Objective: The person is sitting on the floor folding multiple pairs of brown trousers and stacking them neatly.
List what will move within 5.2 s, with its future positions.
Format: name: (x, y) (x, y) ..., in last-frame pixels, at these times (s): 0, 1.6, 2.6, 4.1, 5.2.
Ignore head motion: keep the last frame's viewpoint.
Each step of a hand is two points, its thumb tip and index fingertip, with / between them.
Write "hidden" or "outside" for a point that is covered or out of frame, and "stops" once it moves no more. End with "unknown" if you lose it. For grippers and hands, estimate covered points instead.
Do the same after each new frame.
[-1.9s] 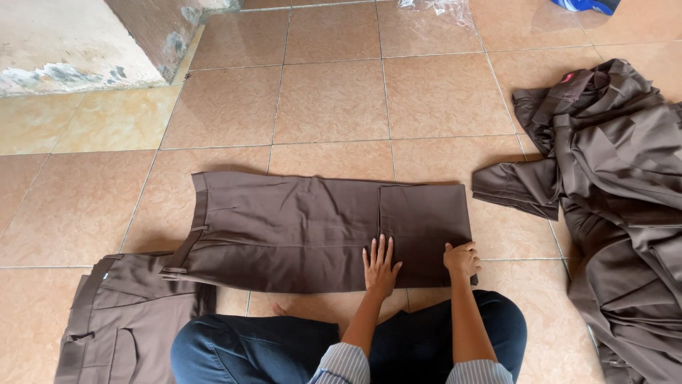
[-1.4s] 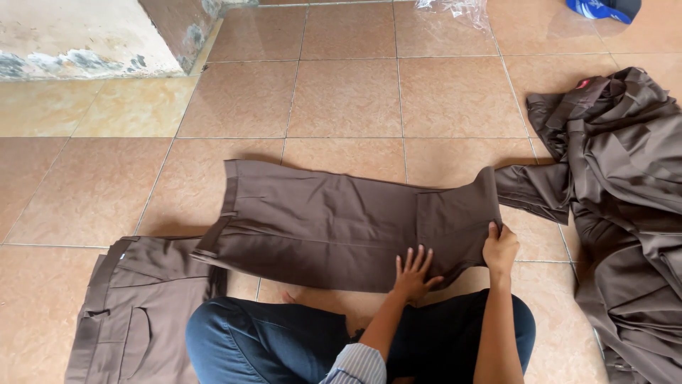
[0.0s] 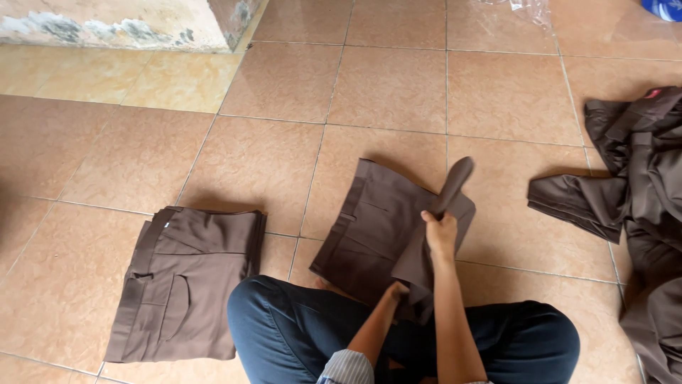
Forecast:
brown trousers: (389, 235) (401, 238) (404, 253) (199, 257) outside
left hand: (414, 254)/(415, 241) (356, 230)/(352, 218) (371, 248)/(353, 240) (150, 240)/(139, 251) outside
right hand: (422, 212)/(434, 212) (459, 260)/(448, 249) (450, 248)/(466, 247) (239, 265)/(268, 268) unknown

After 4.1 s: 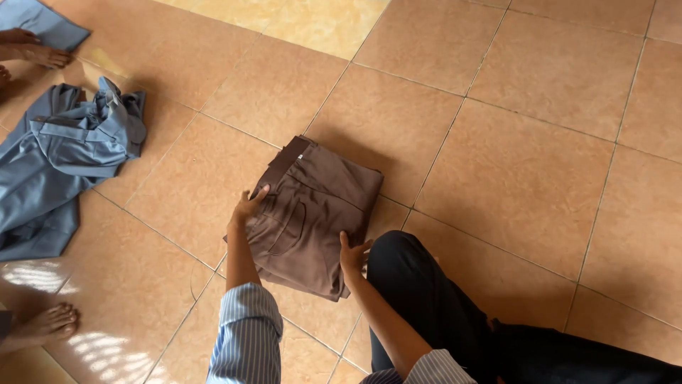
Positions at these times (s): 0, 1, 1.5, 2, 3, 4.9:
brown trousers: (309, 217) (278, 349) hidden hidden hidden hidden
brown trousers: hidden hidden hidden hidden outside (478, 236)
left hand: (272, 190)/(258, 195) (217, 366)/(214, 341) unknown

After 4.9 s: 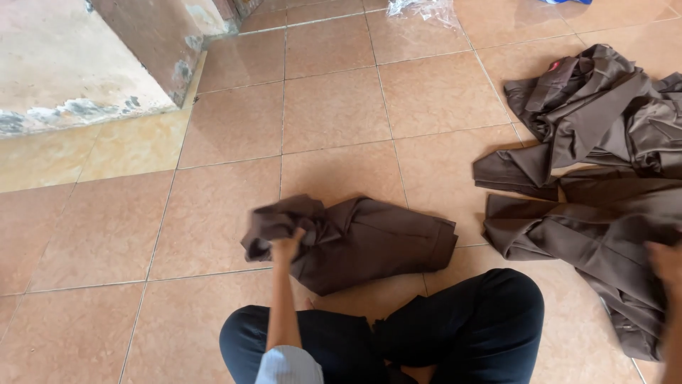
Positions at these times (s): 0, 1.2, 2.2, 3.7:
brown trousers: (346, 243) (325, 251) (410, 205) hidden
left hand: (303, 225)/(288, 232) (362, 235)/(367, 230) (372, 190)/(367, 178) (399, 161)/(367, 107)

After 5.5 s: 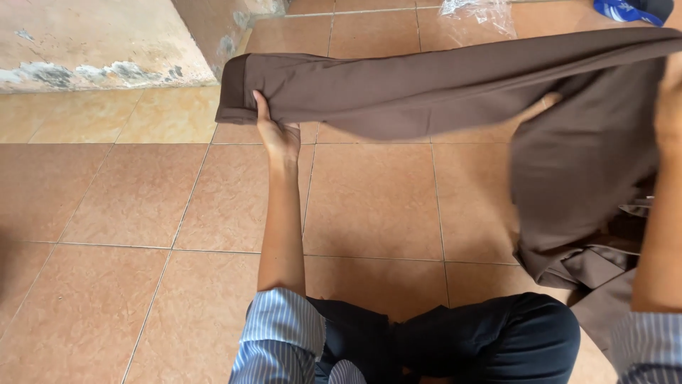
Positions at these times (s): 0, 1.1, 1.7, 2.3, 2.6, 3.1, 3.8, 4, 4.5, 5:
brown trousers: (501, 85) (433, 224) (463, 229) (458, 245) (443, 248) (452, 243) (414, 202) (391, 181) (425, 211) (419, 204)
left hand: (255, 98)/(273, 84) (315, 223)/(301, 228) (394, 224)/(383, 220) (400, 262)/(394, 229) (395, 232)/(386, 221) (411, 250)/(407, 234) (394, 186)/(381, 164) (352, 152)/(336, 139) (302, 164)/(292, 157) (296, 218)/(288, 219)
right hand: (666, 65)/(668, 55) (487, 269)/(485, 259) (428, 226)/(429, 228) (495, 194)/(514, 196) (494, 218)/(487, 195) (444, 253)/(449, 233) (432, 262)/(447, 230) (472, 255)/(469, 245) (563, 177)/(578, 182) (522, 239)/(519, 231)

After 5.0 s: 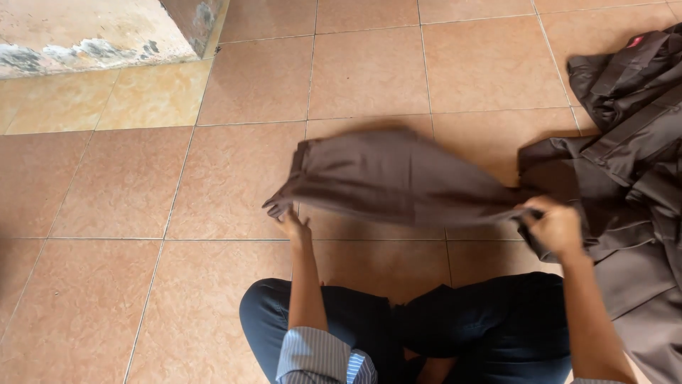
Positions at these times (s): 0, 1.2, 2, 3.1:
brown trousers: (416, 183) (343, 186) (359, 199) (396, 224)
left hand: (290, 206)/(282, 207) (241, 163)/(238, 157) (295, 236)/(307, 228) (305, 216)/(279, 221)
right hand: (525, 215)/(522, 207) (481, 209)/(484, 203) (488, 239)/(474, 229) (572, 221)/(572, 228)

